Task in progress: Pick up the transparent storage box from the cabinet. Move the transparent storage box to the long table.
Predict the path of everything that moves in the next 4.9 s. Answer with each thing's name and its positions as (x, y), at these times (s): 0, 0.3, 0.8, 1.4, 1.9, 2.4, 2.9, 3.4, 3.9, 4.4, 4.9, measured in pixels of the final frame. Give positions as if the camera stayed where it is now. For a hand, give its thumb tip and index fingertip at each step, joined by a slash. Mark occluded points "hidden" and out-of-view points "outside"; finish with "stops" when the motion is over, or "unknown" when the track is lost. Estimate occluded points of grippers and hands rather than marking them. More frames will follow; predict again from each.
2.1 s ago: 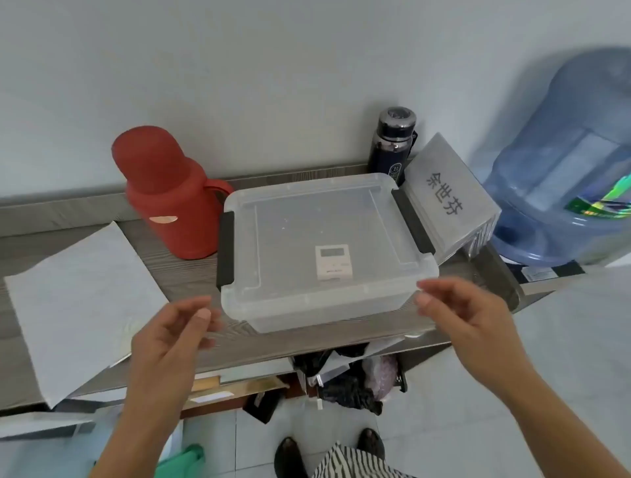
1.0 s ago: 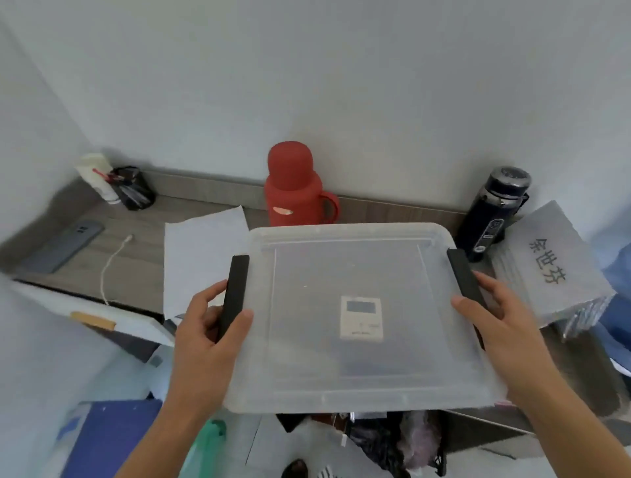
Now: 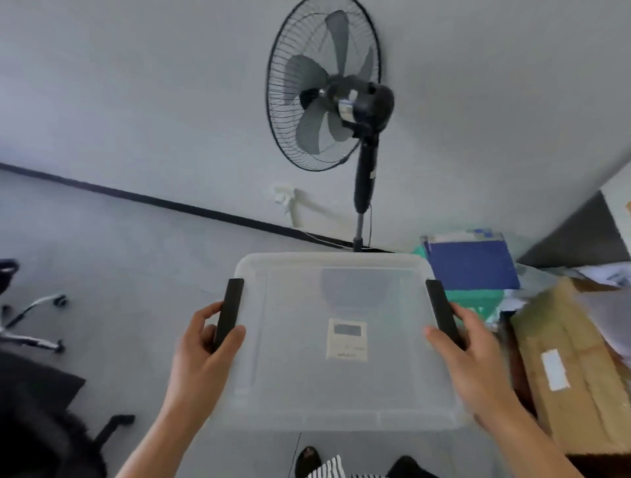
transparent storage box with black latches: (337, 342) (228, 298) (118, 204) (6, 157) outside outside outside outside outside outside outside
transparent plastic lid: (337, 336) (220, 291) (107, 194) outside outside outside outside outside outside outside outside
small white digital hygrometer: (347, 340) (235, 295) (124, 197) (9, 152) outside outside outside outside outside outside outside
left hand: (244, 329)/(238, 306) (136, 309)/(126, 291) (42, 224)/(20, 218) outside outside outside outside outside outside outside outside
right hand: (424, 328)/(434, 304) (292, 264)/(296, 248) (155, 165)/(156, 151) (39, 125)/(48, 118) outside outside outside outside outside outside outside

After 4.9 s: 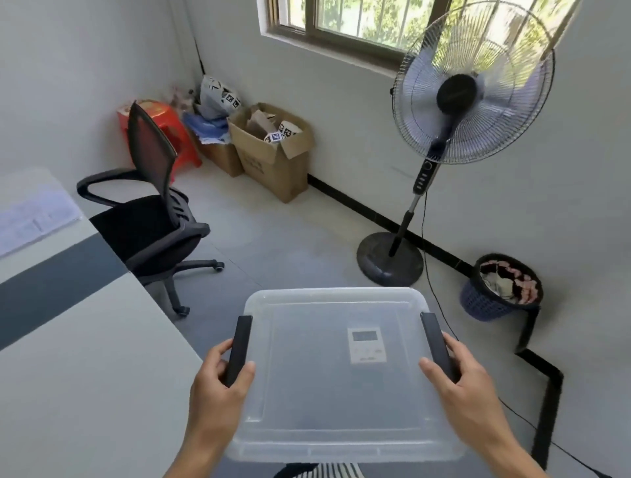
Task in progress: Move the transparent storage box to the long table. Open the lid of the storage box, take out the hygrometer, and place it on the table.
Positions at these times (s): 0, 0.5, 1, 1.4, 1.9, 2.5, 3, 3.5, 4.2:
transparent storage box with black latches: (341, 371) (270, 250) (196, 239) (123, 301) (85, 350) stops
transparent plastic lid: (340, 368) (265, 235) (186, 222) (104, 287) (58, 342) (55, 334) (55, 334) outside outside
small white digital hygrometer: (367, 345) (284, 238) (192, 234) (115, 296) (58, 360) stops
left hand: (252, 362)/(241, 342) (204, 256)/(189, 252) (158, 279)/(136, 285) (80, 356)/(70, 371) (70, 395)/(56, 432) (82, 404)/(73, 438) (68, 402)/(75, 415) outside (39, 447)/(40, 436)
right hand: (419, 360)/(431, 330) (316, 214)/(317, 197) (204, 180)/(194, 172) (108, 233)/(95, 228) (38, 292)/(20, 295) (35, 288)/(29, 298) (46, 280)/(37, 289) outside outside

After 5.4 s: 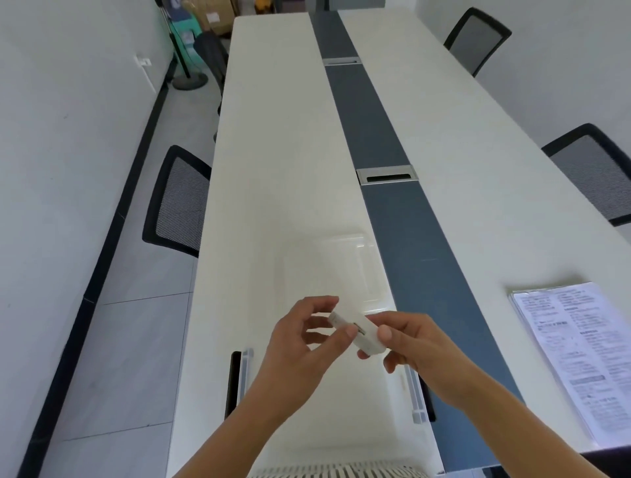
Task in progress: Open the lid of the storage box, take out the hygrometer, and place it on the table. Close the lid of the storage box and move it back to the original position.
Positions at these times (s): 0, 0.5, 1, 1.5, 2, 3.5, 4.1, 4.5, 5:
transparent plastic lid: (328, 276) (328, 276) (328, 276) (328, 276) (328, 276) (331, 276) (313, 324) (319, 389) (328, 396)
small white digital hygrometer: (358, 332) (360, 349) (344, 345) (402, 346) (460, 272) (454, 264) stops
left hand: (353, 324)/(341, 300) (346, 366)/(348, 322) (310, 335)/(322, 327) (355, 320)/(361, 315) (332, 317)/(327, 319) (239, 379)/(234, 376) (226, 379)/(231, 362) (216, 386)/(219, 423) (238, 417)/(239, 412)
right hand: (377, 326)/(350, 324) (383, 354)/(360, 336) (346, 387)/(353, 307) (406, 362)/(409, 310) (450, 273)/(477, 266) (394, 286)/(399, 292) (393, 312)/(389, 326) (416, 388)/(408, 402) (410, 400)/(421, 386)

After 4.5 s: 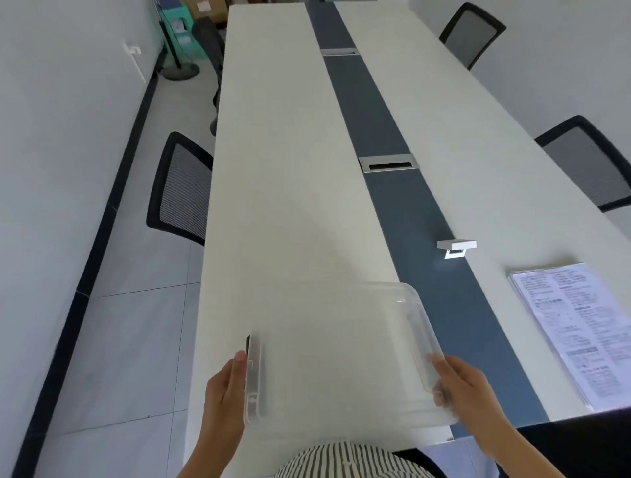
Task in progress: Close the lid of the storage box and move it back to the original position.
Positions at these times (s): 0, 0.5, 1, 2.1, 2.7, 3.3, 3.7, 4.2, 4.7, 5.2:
transparent storage box with black latches: (340, 375) (340, 375) (340, 375) (347, 380) outside outside outside outside outside (7, 122)
transparent plastic lid: (340, 359) (346, 367) (347, 366) (347, 376) outside outside outside outside outside outside
left hand: (244, 354)/(244, 391) (261, 387)/(262, 382) (277, 357)/(261, 347) (263, 364)/(248, 345) outside unknown
right hand: (432, 355)/(424, 369) (425, 368)/(433, 356) (411, 340)/(433, 322) (415, 345)/(426, 324) outside/(336, 422) outside outside outside outside (36, 94)/(55, 86)

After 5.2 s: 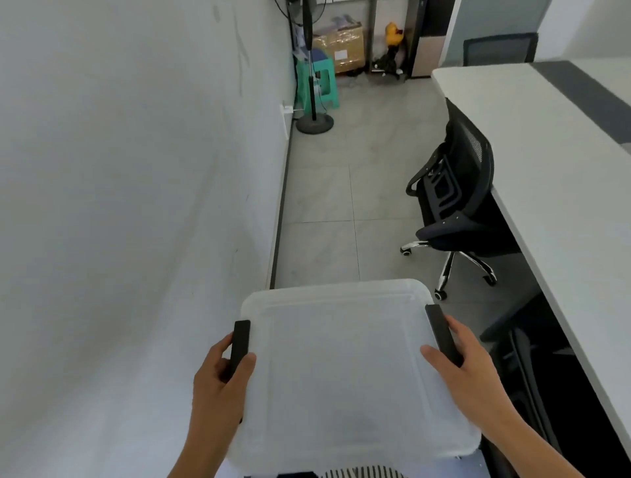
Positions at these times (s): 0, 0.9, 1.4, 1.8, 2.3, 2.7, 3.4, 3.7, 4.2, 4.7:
transparent storage box with black latches: (346, 377) (340, 118) (347, 57) (347, 31) (368, 9) outside outside outside outside outside
transparent plastic lid: (346, 375) (341, 117) (347, 56) (347, 31) (368, 9) outside outside outside outside outside
left hand: (251, 354)/(243, 331) (298, 103)/(296, 100) (312, 49)/(308, 47) (319, 22)/(316, 22) (346, 0)/outside outside outside outside outside outside
right hand: (421, 348)/(433, 316) (380, 112)/(394, 104) (378, 50)/(386, 44) (373, 27)/(380, 23) (390, 10)/(398, 8) outside outside outside outside outside

